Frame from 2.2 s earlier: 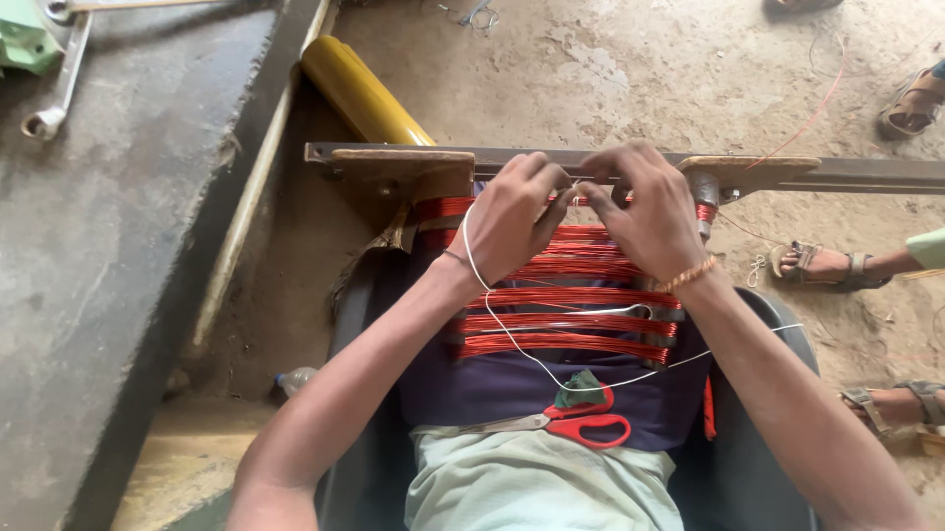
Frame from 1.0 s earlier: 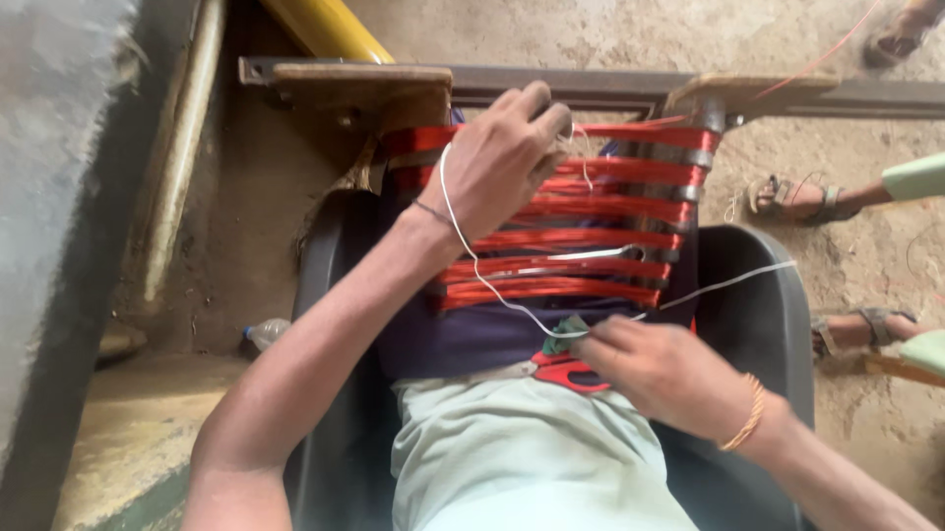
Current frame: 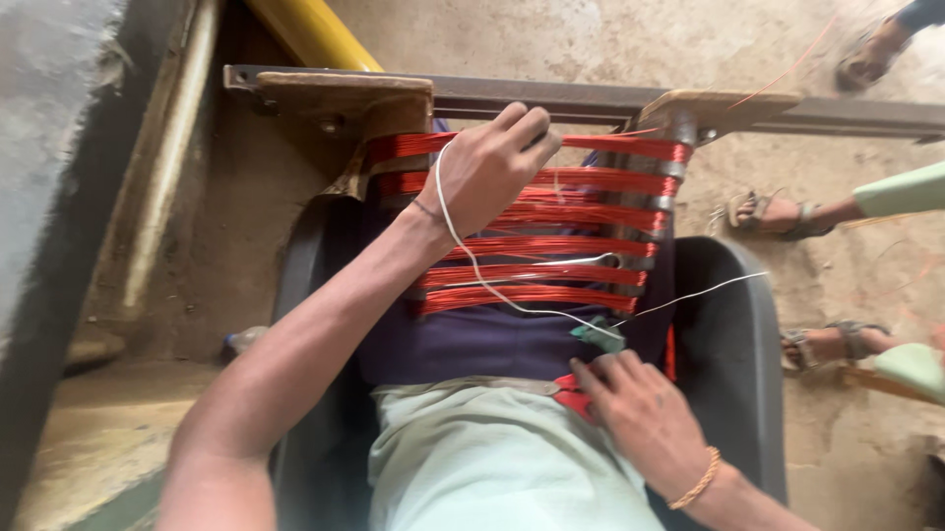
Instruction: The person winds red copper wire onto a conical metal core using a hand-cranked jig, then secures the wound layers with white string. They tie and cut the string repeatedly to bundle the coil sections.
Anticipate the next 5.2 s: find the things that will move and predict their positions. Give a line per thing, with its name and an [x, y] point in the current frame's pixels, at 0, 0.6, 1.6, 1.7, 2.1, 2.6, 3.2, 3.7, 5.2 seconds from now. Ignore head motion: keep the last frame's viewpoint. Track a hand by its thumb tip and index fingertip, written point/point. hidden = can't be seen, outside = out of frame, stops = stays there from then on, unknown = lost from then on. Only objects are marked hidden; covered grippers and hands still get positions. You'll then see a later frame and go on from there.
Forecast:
red-handled scissors: [563, 391] [636, 323] [589, 209] [601, 222] [556, 388] [545, 388] stops
white string: [517, 308] [512, 292] [504, 278] [505, 281] [521, 271] [603, 258] [802, 316] [618, 293] [706, 321]
left hand: [534, 154]/[545, 135] [534, 135]/[519, 128] [550, 135]/[537, 126] [556, 134]/[541, 126] [570, 69]/[550, 66] [824, 35]/[801, 10] [641, 398]/[632, 371] [604, 281]/[608, 266] [544, 317]/[538, 310]
right hand: [594, 407]/[577, 361] [643, 371]/[639, 307] [603, 249]/[592, 178] [610, 264]/[600, 191] [582, 426]/[574, 358] [604, 337]/[645, 290] outside [631, 309]/[630, 280] [579, 304]/[566, 283]

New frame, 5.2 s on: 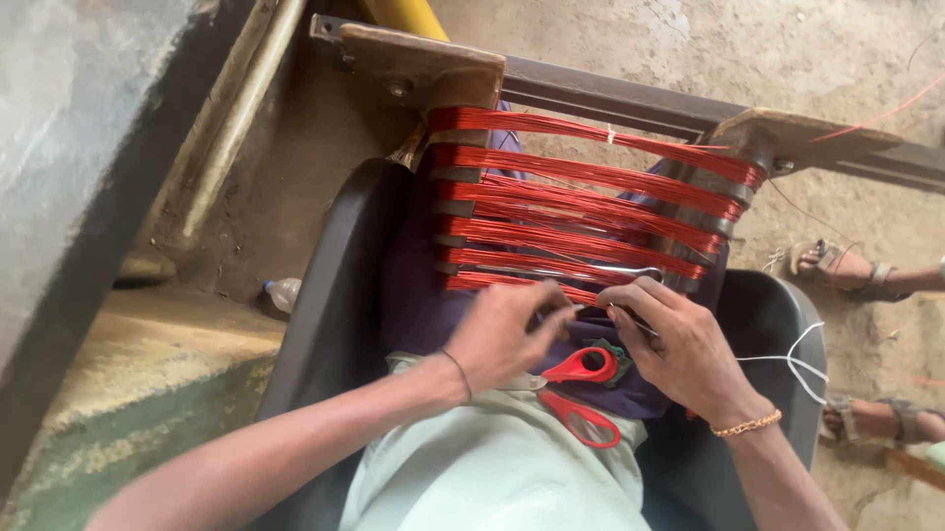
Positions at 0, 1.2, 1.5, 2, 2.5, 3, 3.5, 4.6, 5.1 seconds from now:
white string: [746, 358] [627, 315] [572, 228] [565, 202] [600, 206] [596, 224] [597, 224] [607, 223] [610, 224]
left hand: [572, 321]/[568, 313] [563, 347]/[558, 349] [564, 315]/[582, 296] [562, 300]/[561, 285] [550, 292]/[540, 281] [559, 314]/[559, 298] [540, 303]/[554, 287] [560, 298]/[554, 287] [555, 309]/[553, 292]
right hand: [612, 314]/[602, 291] [588, 301]/[580, 266] [568, 130]/[555, 86] [592, 289]/[604, 261] [563, 301]/[572, 288] [574, 310]/[575, 294] [571, 291]/[571, 273] [585, 326]/[589, 304] [577, 298]/[585, 285]

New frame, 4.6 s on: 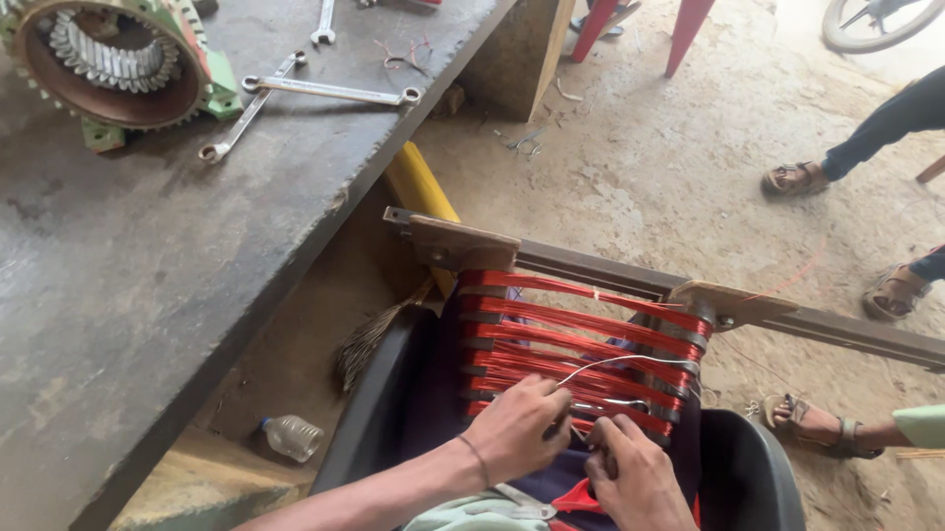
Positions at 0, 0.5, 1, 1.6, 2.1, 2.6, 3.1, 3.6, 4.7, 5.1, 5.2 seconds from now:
red-handled scissors: [555, 509] [555, 509] [555, 509] [555, 509] [555, 509] [551, 500] [571, 492] [579, 502] [653, 483] [622, 449] [622, 448]
white string: [598, 363] [602, 363] [604, 363] [609, 365] [576, 346] [629, 395] [639, 379] stops
left hand: [565, 427]/[559, 418] [561, 436]/[558, 421] [563, 432]/[569, 411] [570, 424]/[563, 409] [546, 370]/[541, 355] [701, 358]/[738, 345] [555, 429]/[573, 412] [540, 436]/[561, 414] [570, 425]/[574, 411] [564, 429]/[565, 416] [558, 430]/[562, 418]
right hand: [587, 459]/[589, 437] [579, 427]/[585, 415] [580, 423]/[584, 399] [601, 438]/[593, 408] [600, 451]/[588, 429] outside/[548, 502] outside/[554, 502] outside/[561, 510] outside/[648, 476] [625, 515]/[610, 440] [622, 516]/[604, 442]

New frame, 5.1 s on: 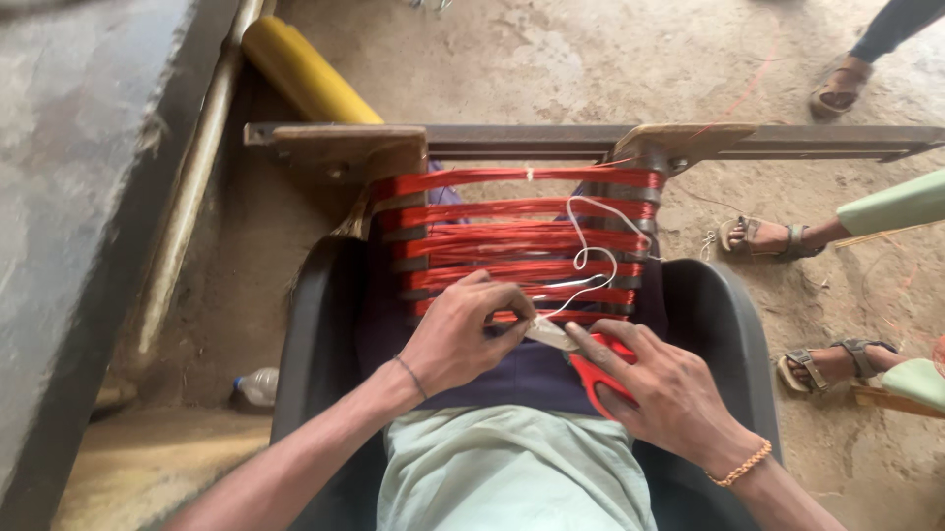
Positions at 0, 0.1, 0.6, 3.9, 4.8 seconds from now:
red-handled scissors: [579, 350] [574, 350] [563, 343] hidden [532, 420]
white string: [591, 254] [592, 258] [578, 254] [592, 259] [612, 250]
winding jig with red copper coils: [520, 229] [520, 229] [520, 229] [517, 237] [522, 209]
left hand: [523, 329]/[522, 316] [517, 332]/[519, 319] [500, 330]/[507, 317] [478, 257]/[485, 231] [517, 238]/[519, 208]
right hand: [598, 389]/[572, 327] [595, 391]/[566, 329] [570, 389]/[551, 323] [629, 277]/[625, 271] [626, 194]/[628, 188]

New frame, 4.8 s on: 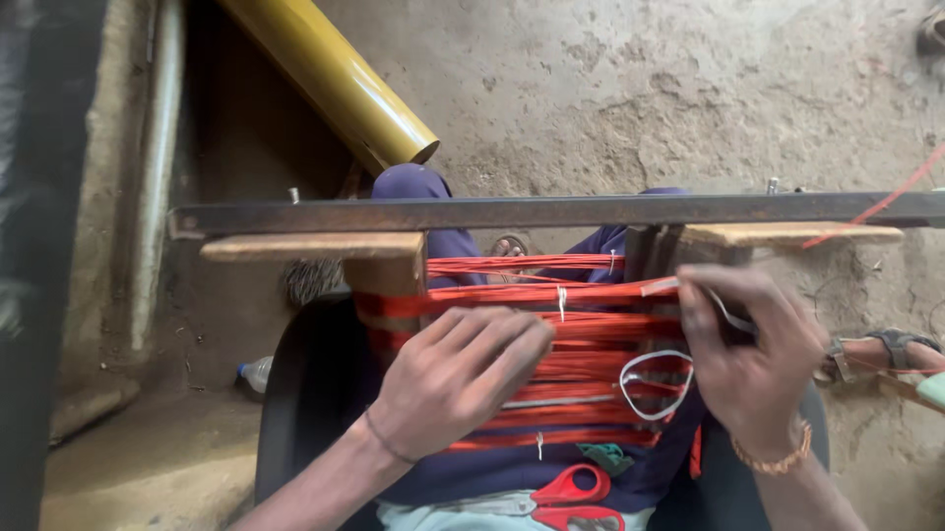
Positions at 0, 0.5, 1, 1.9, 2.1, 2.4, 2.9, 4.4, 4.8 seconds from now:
white string: [657, 361] [653, 383] [844, 348] [595, 334] [591, 322] [619, 313] [719, 405] [699, 380] [670, 359]
winding jig with red copper coils: [546, 324] [546, 330] [554, 290] stops
left hand: [537, 356]/[542, 320] [558, 369]/[549, 335] [523, 393]/[536, 362] [580, 388]/[553, 324] [572, 381]/[547, 320] [577, 371]/[568, 338] [575, 355]/[573, 351] [469, 263]/[463, 259] unknown
right hand: [685, 284]/[690, 279] [690, 296]/[700, 289] outside [593, 338]/[600, 324] [595, 325]/[610, 315] [597, 327]/[584, 304] [587, 325]/[576, 302] [512, 333]/[499, 306] [499, 315]/[481, 284]

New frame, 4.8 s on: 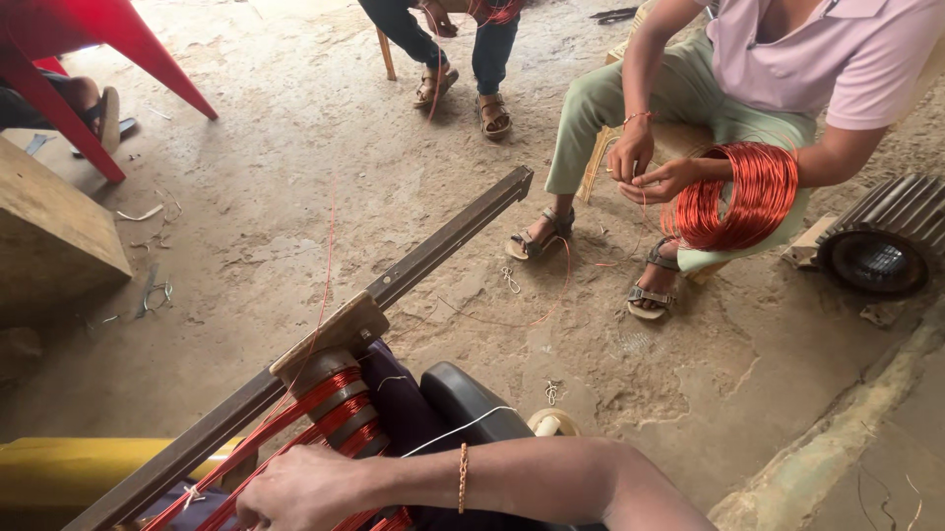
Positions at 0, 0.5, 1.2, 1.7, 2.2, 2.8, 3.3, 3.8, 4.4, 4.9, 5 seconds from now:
white string: [458, 429] [371, 407] [280, 443] [287, 427] [278, 431] [276, 446] [265, 437] [280, 427] [286, 418] [295, 404] [296, 402]
right hand: outside/[251, 524] [77, 518]/[59, 489] outside/[263, 521] outside/[270, 523] [249, 529]/[253, 509] outside/[218, 511] outside/[232, 516] outside/[255, 520] outside/[261, 529] [252, 530]/[254, 515] outside/[250, 514]

